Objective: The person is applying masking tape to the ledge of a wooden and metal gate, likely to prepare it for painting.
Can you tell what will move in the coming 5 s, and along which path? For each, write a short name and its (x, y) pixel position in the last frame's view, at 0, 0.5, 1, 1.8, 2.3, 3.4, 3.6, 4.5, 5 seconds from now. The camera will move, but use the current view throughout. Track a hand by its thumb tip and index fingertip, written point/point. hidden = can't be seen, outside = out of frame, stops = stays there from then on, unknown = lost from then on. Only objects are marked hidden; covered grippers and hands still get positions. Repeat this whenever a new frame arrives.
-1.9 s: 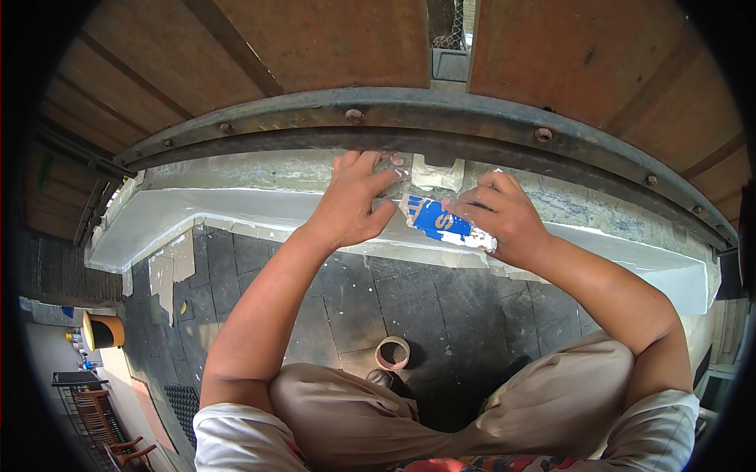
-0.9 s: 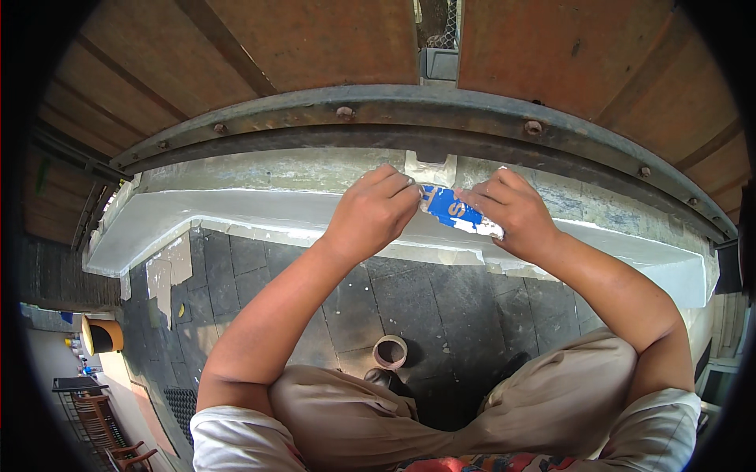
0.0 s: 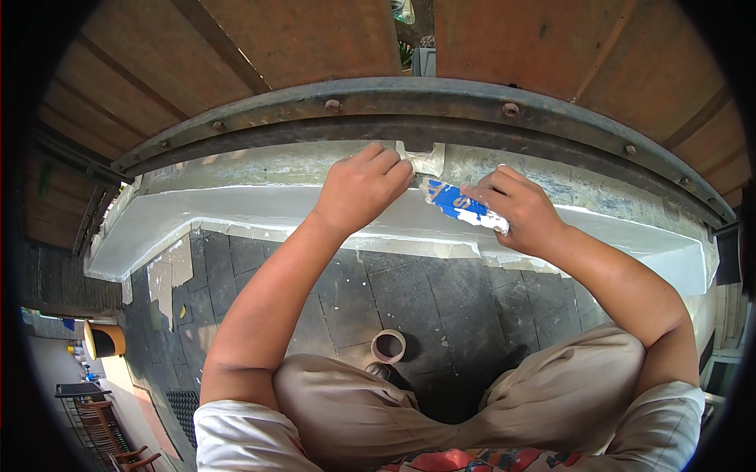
blue printed cardboard scrap: (462, 204) (447, 203) (494, 214) (468, 199) (507, 205) (486, 241) (487, 229) (479, 184) (450, 163)
left hand: (406, 175)/(398, 173) (408, 184)/(409, 173) (418, 179)/(421, 176) (413, 195)/(422, 182) (434, 174)/(425, 171) (474, 228)/(470, 195) (478, 216)/(469, 183) (425, 223)/(425, 204) (406, 204)/(402, 177)
right hand: (495, 225)/(467, 194) (482, 219)/(450, 185) (515, 229)/(492, 204) (494, 208)/(466, 185) (530, 215)/(507, 192) (520, 224)/(495, 215) (483, 237)/(472, 224) (480, 172)/(493, 171) (456, 132)/(459, 116)

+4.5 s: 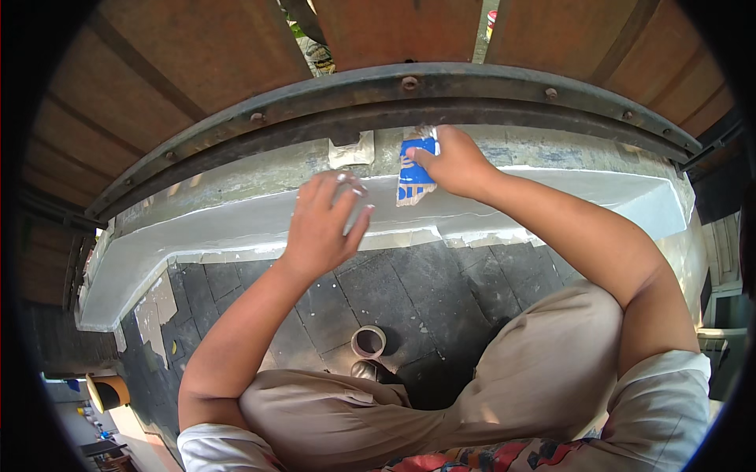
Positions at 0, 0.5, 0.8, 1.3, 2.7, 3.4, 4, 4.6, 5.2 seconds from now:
blue printed cardboard scrap: (416, 166) (386, 154) (378, 161) (386, 152) (393, 142) (367, 138) (344, 135) (332, 146) (316, 160)
left hand: (366, 212)/(360, 194) (346, 198)/(337, 174) (354, 204)/(348, 176) (303, 151)/(300, 146) (332, 133)/(330, 115) (326, 139)/(323, 122) (328, 142)/(325, 128) (335, 140)/(329, 120) (321, 173)/(303, 171)
right hand: (413, 154)/(428, 152) (385, 123)/(387, 108) (362, 123)/(363, 106) (373, 124)/(372, 114) (380, 117)/(381, 106) (374, 115)/(378, 97) (371, 114)/(374, 95) (368, 116)/(373, 99) (390, 129)/(390, 112)

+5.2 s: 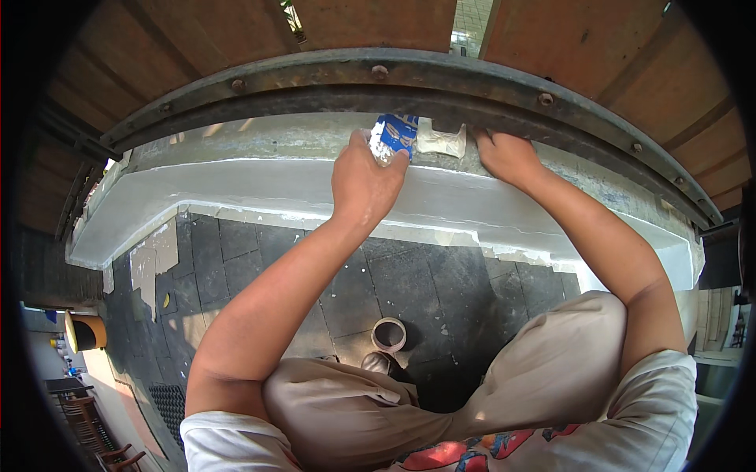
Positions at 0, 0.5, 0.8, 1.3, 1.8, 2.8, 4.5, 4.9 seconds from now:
blue printed cardboard scrap: (393, 137) (399, 146) (406, 151) (416, 215) (281, 282) stops
roll of masking tape: (389, 334) (389, 334) (389, 334) (389, 334) (389, 334) (461, 282) hidden hidden
left hand: (400, 152)/(376, 145) (410, 165)/(399, 171) (411, 171)/(399, 179) (388, 243)/(386, 237) (299, 302)/(264, 294) (438, 282)/(437, 267) unknown
right hand: (473, 128)/(472, 111) (469, 129)/(469, 114) (466, 128)/(468, 112) (463, 166)/(478, 158) (514, 262)/(507, 250) (467, 315)/(479, 266) unknown

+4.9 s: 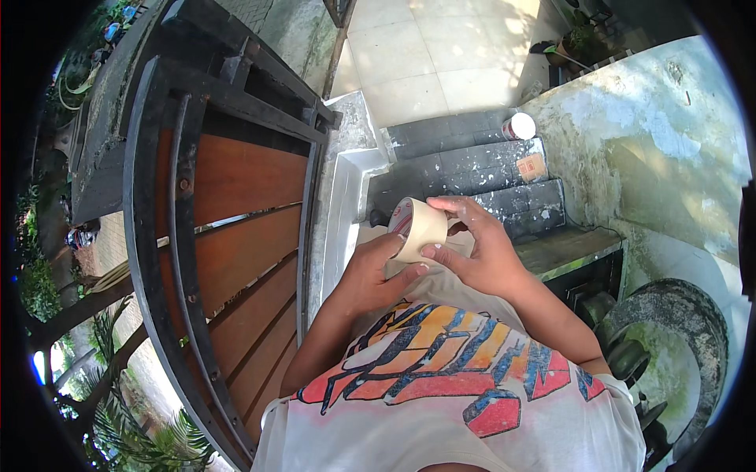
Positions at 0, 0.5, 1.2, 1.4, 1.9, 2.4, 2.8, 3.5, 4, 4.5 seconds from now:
roll of masking tape: (417, 230) (473, 182) (415, 146) (407, 140) (420, 136) (433, 112) (429, 106) (433, 114) (458, 138) (468, 159)
left hand: (422, 271)/(415, 250) (451, 183)/(450, 171) (435, 158)/(430, 164) (428, 143)/(421, 152) (430, 133)/(431, 142) (443, 105)/(443, 117) (442, 102)/(442, 114) (443, 105)/(444, 117) (461, 136)/(468, 143) (468, 159)/(481, 162)
right hand: (426, 252)/(432, 205) (486, 173)/(483, 196) (440, 145)/(425, 131) (433, 134)/(421, 126) (422, 124)/(411, 127) (433, 98)/(424, 103) (427, 88)/(411, 94) (430, 94)/(411, 101) (337, 141)/(317, 131) (334, 149)/(320, 138)

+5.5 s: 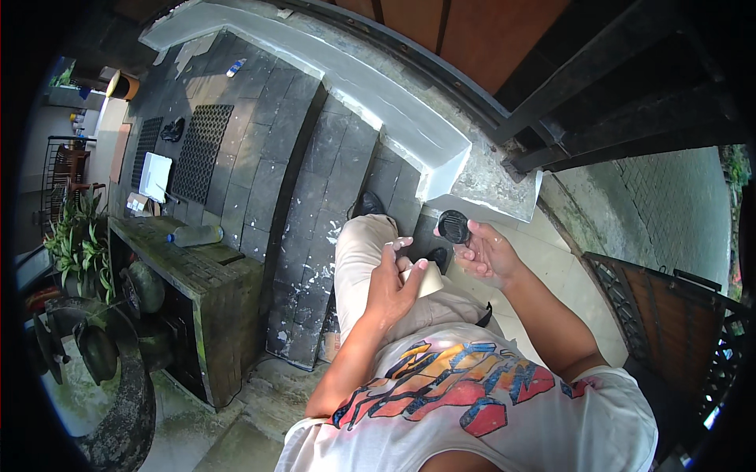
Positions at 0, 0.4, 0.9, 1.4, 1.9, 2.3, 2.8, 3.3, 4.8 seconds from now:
roll of masking tape: (423, 278) (425, 284) (421, 281) (488, 289) (494, 321) (497, 324) (505, 318) (474, 275) (360, 300)
round black ribbed cap: (454, 227) (427, 250) (466, 219) (507, 185) (549, 123) (553, 124) stops
left hand: (420, 261)/(407, 247) (424, 254)/(422, 246) (381, 239)/(379, 232) (496, 199)/(482, 169) (547, 138)/(531, 124) (547, 139)/(536, 125) (547, 146)/(533, 117) (469, 262)/(474, 245) (349, 280)/(368, 262)
right hand: (471, 217)/(439, 231) (443, 242)/(437, 261) (430, 298)/(430, 262) (489, 301)/(496, 286) (493, 328)/(500, 320) (496, 330)/(504, 324) (504, 324)/(511, 316) (493, 289)/(500, 245) (403, 287)/(377, 275)

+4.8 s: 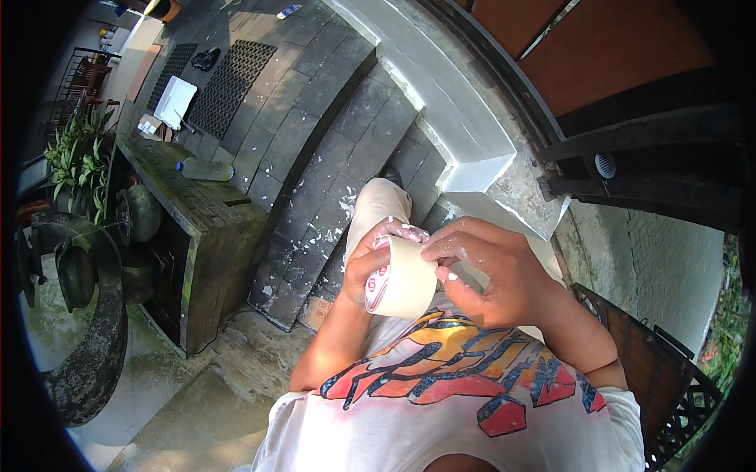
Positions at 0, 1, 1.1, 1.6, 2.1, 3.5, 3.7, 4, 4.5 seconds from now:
roll of masking tape: (400, 276) (387, 177) (390, 192) (415, 283) (421, 309) (347, 341) (321, 343) (322, 357) (323, 360)
left hand: (387, 253)/(410, 239) (383, 166)/(399, 160) (389, 190)/(406, 179) (402, 265)/(416, 247) (409, 291)/(419, 272) (322, 343)/(334, 320) (327, 350)/(308, 337) (328, 365)/(322, 356) (341, 361)/(337, 347)
right hand: (452, 273)/(434, 256) (428, 168)/(415, 153) (433, 183)/(419, 166) (457, 268)/(448, 263) (448, 279)/(440, 271) (344, 323)/(349, 320) (323, 327)/(330, 323) (318, 339)/(325, 334) (327, 350)/(332, 346)

